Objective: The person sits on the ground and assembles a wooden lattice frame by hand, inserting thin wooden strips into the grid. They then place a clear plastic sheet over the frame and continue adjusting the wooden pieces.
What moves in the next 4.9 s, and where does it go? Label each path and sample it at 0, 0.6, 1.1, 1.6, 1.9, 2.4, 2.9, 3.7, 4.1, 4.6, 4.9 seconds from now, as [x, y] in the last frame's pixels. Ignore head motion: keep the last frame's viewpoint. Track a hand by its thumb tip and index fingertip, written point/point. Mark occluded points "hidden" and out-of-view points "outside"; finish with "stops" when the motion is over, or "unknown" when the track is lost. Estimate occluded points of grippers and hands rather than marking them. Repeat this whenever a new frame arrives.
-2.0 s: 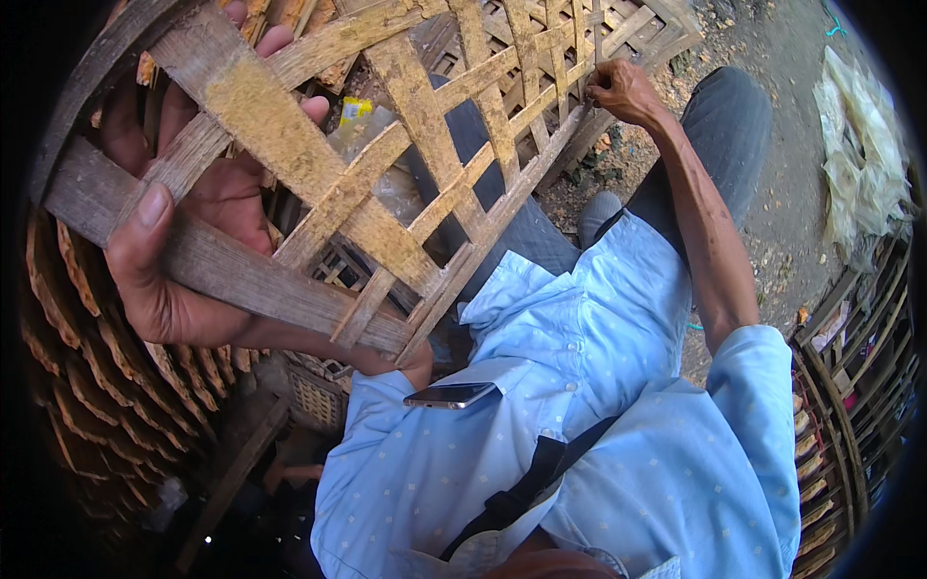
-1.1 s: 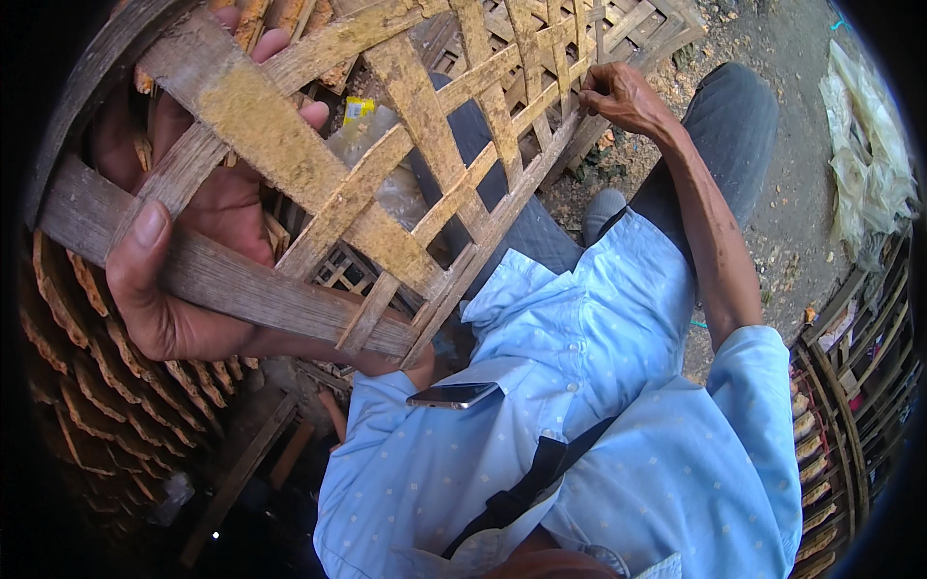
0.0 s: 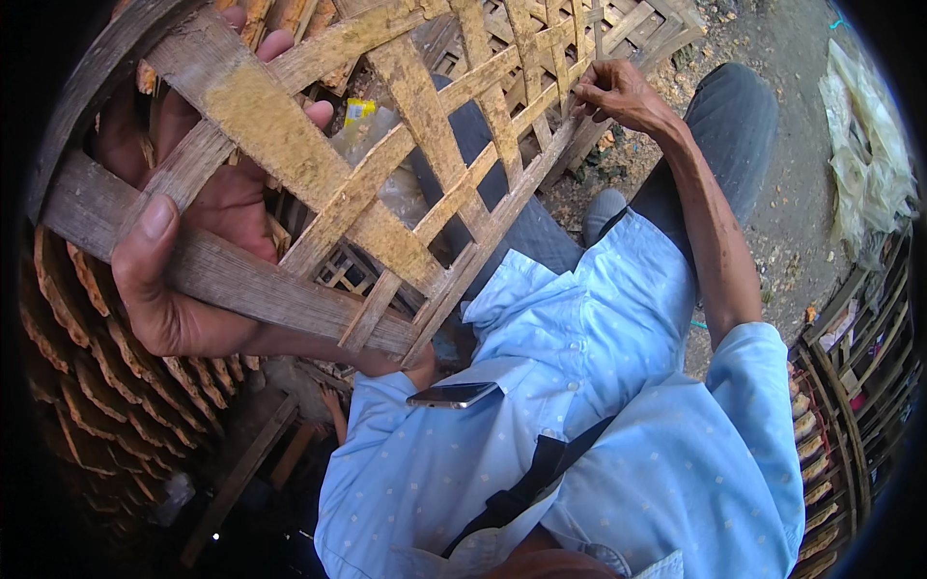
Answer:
woven bamboo lattice frame: [413, 138] [412, 138] [415, 140] [424, 122] [411, 80] outside outside [370, 37] [372, 44] [399, 47] [409, 43]
small thin bamboo sliver: hidden hidden hidden [633, 82] [675, 61] [666, 61] [660, 63] hidden hidden hidden hidden
left hand: [138, 209]/[153, 55] [141, 202]/[156, 48] [139, 203]/[159, 45] [148, 161]/[145, 108] [104, 227]/[108, 169] [195, 62]/[189, 29] [132, 83]/[160, 56] [195, 222]/[207, 172] [206, 223]/[216, 178] [215, 223]/[226, 182] [215, 228]/[221, 182]
right hand: [578, 87]/[586, 96] [572, 94]/[584, 101] [570, 111]/[581, 112] [639, 79]/[639, 86] [685, 57]/[677, 59] [676, 57]/[671, 60] [670, 57]/[664, 59] outside outside outside outside

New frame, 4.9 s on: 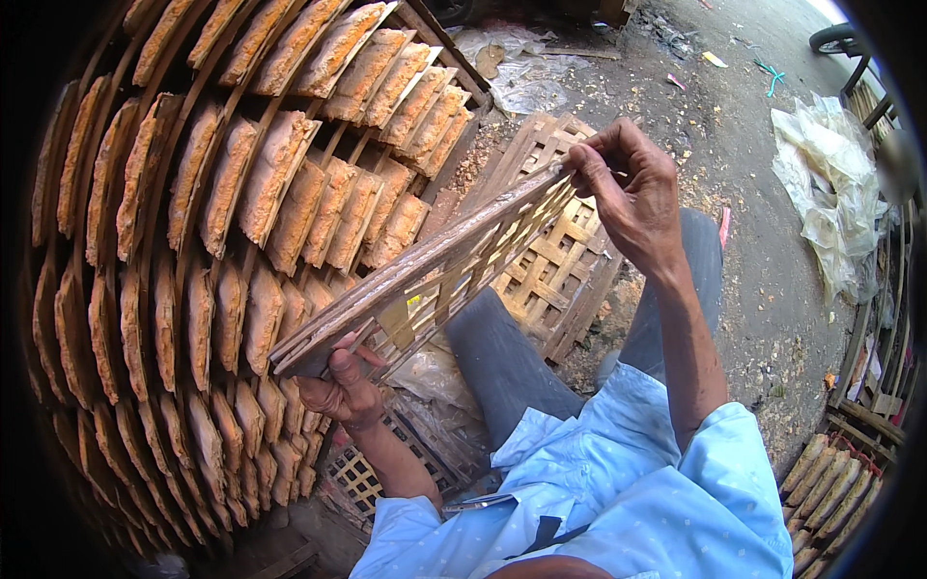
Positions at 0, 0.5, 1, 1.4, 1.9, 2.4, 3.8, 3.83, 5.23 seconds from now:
woven bamboo lattice frame: [452, 272] [476, 245] [478, 250] [481, 247] [465, 264] [457, 267] [448, 263] [450, 263] [449, 248]
small thin bamboo sliver: hidden hidden hidden hidden hidden [504, 194] hidden hidden [529, 156]
left hand: [331, 357]/[334, 331] [329, 350]/[335, 326] [335, 357]/[335, 330] [336, 357]/[337, 329] [344, 355]/[347, 329] [351, 330]/[356, 309] [365, 312]/[364, 293] [363, 312]/[362, 293] [349, 319]/[353, 298]
right hand: [584, 151]/[586, 160] [641, 124]/[639, 131] [625, 129]/[628, 138] [631, 136]/[637, 144] [559, 183]/[570, 190] [538, 201]/[545, 206] [545, 161]/[557, 155] [539, 164]/[550, 158] [544, 157]/[560, 148]

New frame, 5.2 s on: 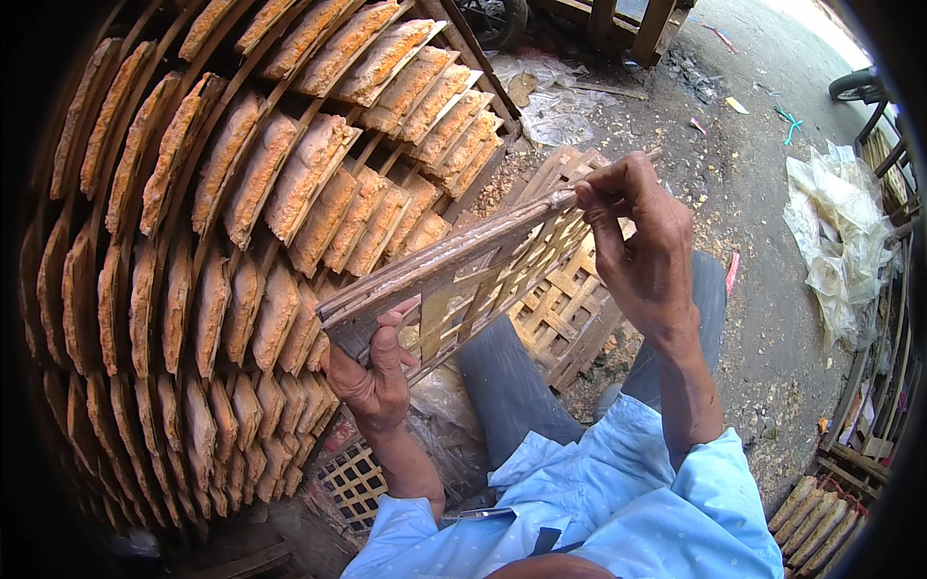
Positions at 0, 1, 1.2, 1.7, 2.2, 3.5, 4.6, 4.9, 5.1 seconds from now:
woven bamboo lattice frame: [485, 272] [486, 273] [488, 278] [488, 280] [491, 273] [498, 274] [504, 279] [512, 279] [504, 281]
small thin bamboo sliver: [566, 194] [563, 208] [562, 210] hidden hidden [607, 201] hidden hidden hidden
left hand: [379, 329]/[382, 309] [373, 330]/[378, 312] [378, 336]/[381, 317] [381, 346]/[379, 326] [379, 346]/[380, 326] [377, 356]/[380, 333] [366, 368]/[370, 342] stops
right hand: [580, 196]/[596, 189] [603, 201]/[598, 201] [591, 212]/[588, 214] [597, 215]/[594, 215] [628, 188]/[624, 192] [628, 203]/[620, 205] [656, 184]/[652, 187] [672, 173]/[672, 176] [650, 182]/[646, 183]

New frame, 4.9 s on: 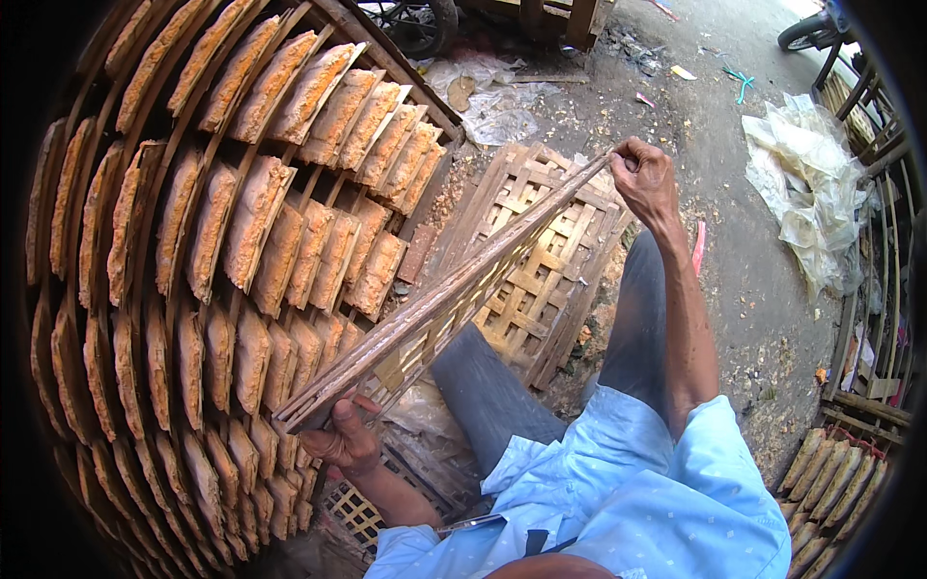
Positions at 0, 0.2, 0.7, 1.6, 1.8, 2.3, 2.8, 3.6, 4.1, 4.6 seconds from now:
woven bamboo lattice frame: [452, 298] [444, 301] [448, 297] [453, 295] [449, 298] [436, 276] [468, 204] [435, 294] [451, 300] [444, 313]
left hand: [335, 407]/[334, 383] [331, 409]/[329, 384] [331, 408]/[325, 384] [330, 413]/[331, 389] [329, 411]/[329, 387] [248, 413]/[261, 392] [297, 367]/[305, 339] [392, 336]/[326, 301] [338, 363]/[323, 338] [342, 382]/[311, 335]
right hand: [609, 156]/[611, 159] [586, 171]/[582, 172] [584, 166]/[584, 172] [622, 149]/[625, 153] [619, 155]/[618, 155] [626, 174]/[619, 176] [675, 115]/[659, 103] [496, 140]/[507, 132] [595, 164]/[583, 164] [537, 234]/[541, 234]

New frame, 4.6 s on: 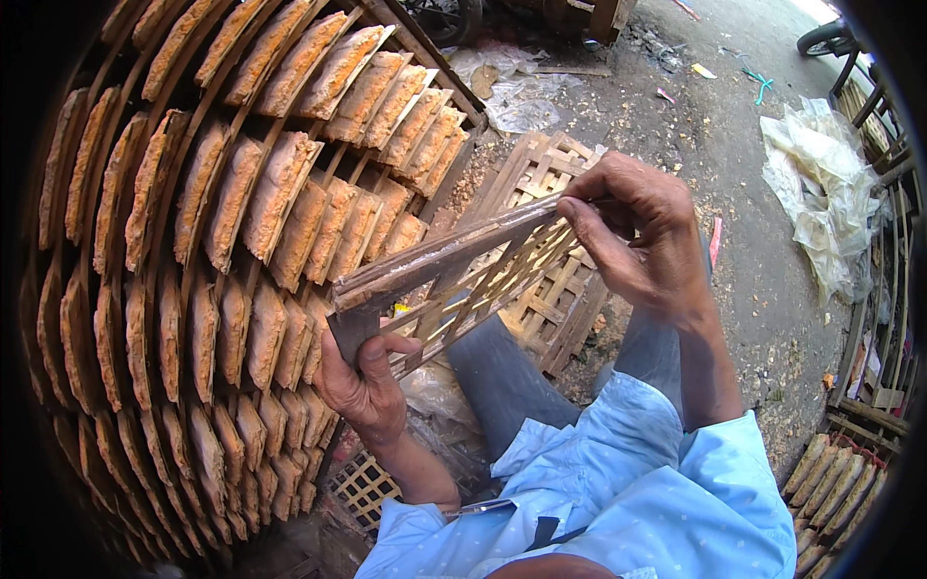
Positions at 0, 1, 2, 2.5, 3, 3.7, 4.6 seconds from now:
left hand: [367, 342]/[337, 295] [341, 346]/[327, 312] [360, 361]/[363, 335] [359, 359]/[363, 339] [363, 359]/[363, 334] [359, 359]/[363, 338] [349, 369]/[363, 350]
right hand: [572, 204]/[576, 205] [630, 157]/[625, 163] [560, 193]/[557, 203] [537, 204]/[532, 218] [538, 206]/[536, 216] [559, 207]/[573, 209] [618, 176]/[617, 185]

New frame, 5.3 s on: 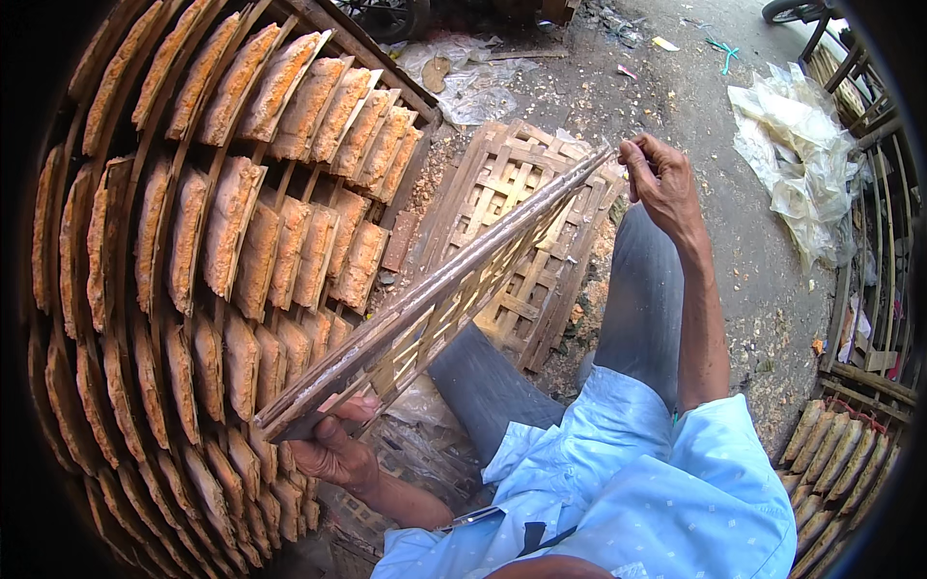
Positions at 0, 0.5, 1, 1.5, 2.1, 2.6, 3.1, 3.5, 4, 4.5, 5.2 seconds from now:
woven bamboo lattice frame: [446, 297] [458, 303] [455, 310] [470, 328] [478, 322] [472, 322] [477, 325] [473, 325] [456, 320] [457, 324] [466, 325]
left hand: [313, 427]/[326, 401] [316, 432]/[331, 404] [318, 445]/[327, 412] [347, 449]/[345, 418] [349, 454]/[344, 427] [335, 451]/[329, 429] [350, 440]/[337, 428] [351, 440]/[338, 425] [332, 441]/[330, 417] [332, 443]/[332, 417] [329, 453]/[329, 424]
right hand: [615, 153]/[616, 166] [612, 156]/[626, 167] [608, 157]/[614, 172] [631, 139]/[637, 151] [620, 161]/[633, 170] [621, 167]/[637, 175] [606, 177]/[616, 189] [606, 175]/[617, 188] [608, 161]/[607, 195] [588, 178]/[607, 199] [620, 165]/[631, 178]

